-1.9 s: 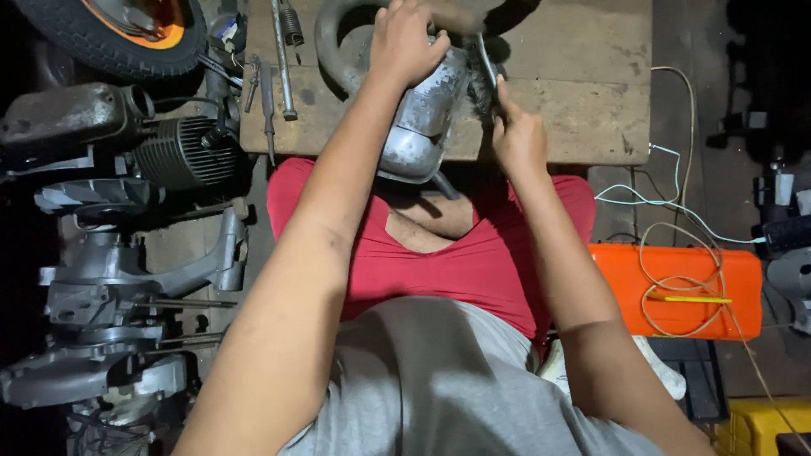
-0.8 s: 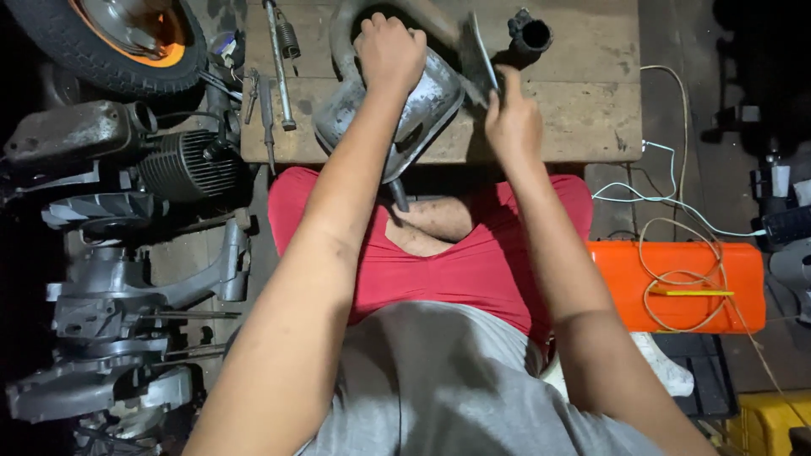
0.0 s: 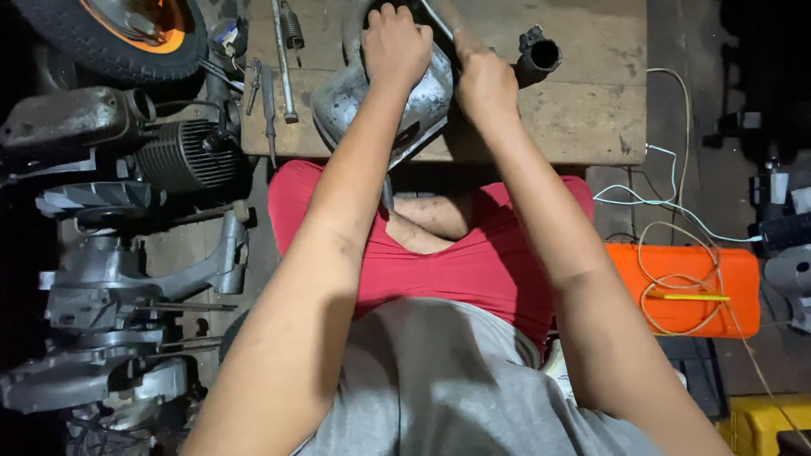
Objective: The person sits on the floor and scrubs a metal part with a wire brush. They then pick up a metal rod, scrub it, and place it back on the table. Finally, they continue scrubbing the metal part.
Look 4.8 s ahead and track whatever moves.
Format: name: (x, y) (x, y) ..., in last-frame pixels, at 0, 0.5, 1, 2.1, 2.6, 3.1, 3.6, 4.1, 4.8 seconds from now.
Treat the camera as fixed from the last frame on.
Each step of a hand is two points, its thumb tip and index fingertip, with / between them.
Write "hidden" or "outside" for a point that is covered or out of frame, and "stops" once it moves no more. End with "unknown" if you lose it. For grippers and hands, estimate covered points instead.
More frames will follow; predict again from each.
wire brush: (444, 27) (435, 25) (463, 65) (435, 32) (441, 45) (454, 62) (440, 43) (432, 32) (434, 38)
right hand: (479, 73)/(456, 31) (474, 68)/(451, 25) (491, 111)/(478, 68) (469, 83)/(454, 38) (472, 95)/(460, 51) (485, 119)/(473, 71) (477, 92)/(458, 46) (471, 81)/(451, 36) (462, 85)/(453, 43)

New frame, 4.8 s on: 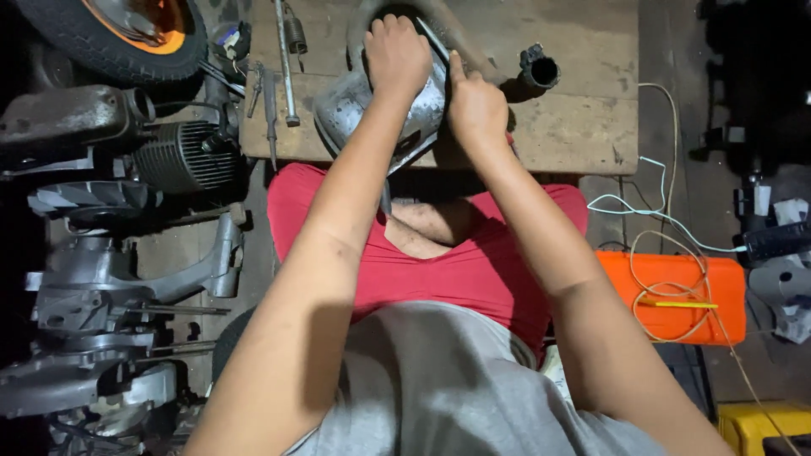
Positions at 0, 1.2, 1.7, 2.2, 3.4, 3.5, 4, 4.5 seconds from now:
wire brush: (440, 47) (442, 53) (454, 73) (442, 55) (443, 56) (438, 50) (451, 69) (445, 64)
right hand: (467, 93)/(458, 52) (466, 101)/(460, 58) (480, 124)/(471, 78) (465, 101)/(458, 60) (469, 106)/(461, 63) (462, 96)/(455, 55) (475, 120)/(466, 75) (472, 112)/(462, 68)

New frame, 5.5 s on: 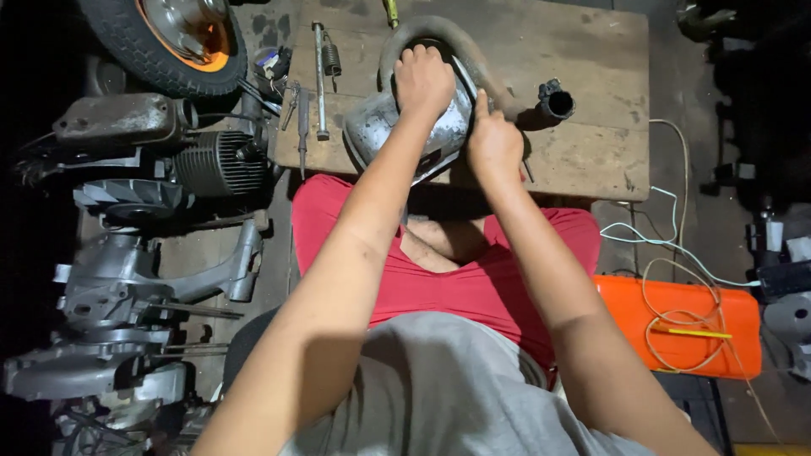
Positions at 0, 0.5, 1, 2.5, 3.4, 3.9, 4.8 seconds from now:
right hand: (488, 126)/(484, 90) (485, 126)/(480, 88) (480, 112)/(474, 77) (478, 118)/(475, 84) (482, 123)/(478, 87) (492, 144)/(488, 104) (483, 118)/(478, 84)

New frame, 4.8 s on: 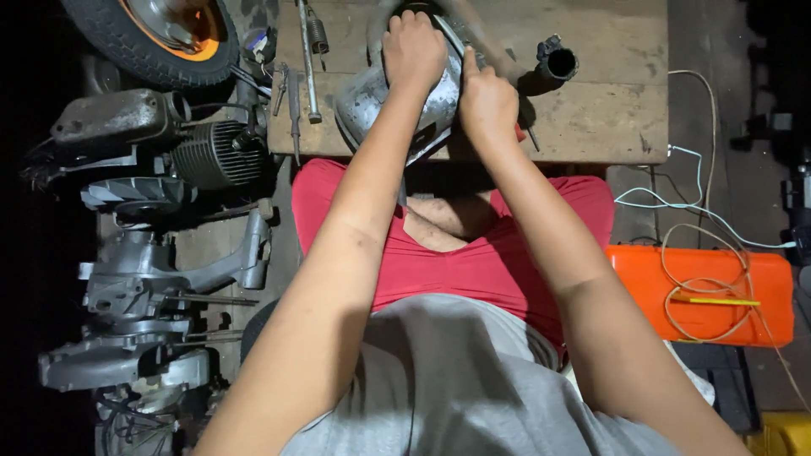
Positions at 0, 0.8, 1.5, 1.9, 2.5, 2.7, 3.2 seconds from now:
wire brush: (455, 43) (452, 41) (460, 46) (471, 63) (489, 85) (475, 66) (467, 31)
right hand: (480, 85)/(473, 49) (476, 85)/(469, 47) (485, 91)/(477, 53) (498, 108)/(488, 67) (514, 135)/(503, 91) (503, 114)/(493, 73) (484, 93)/(482, 43)

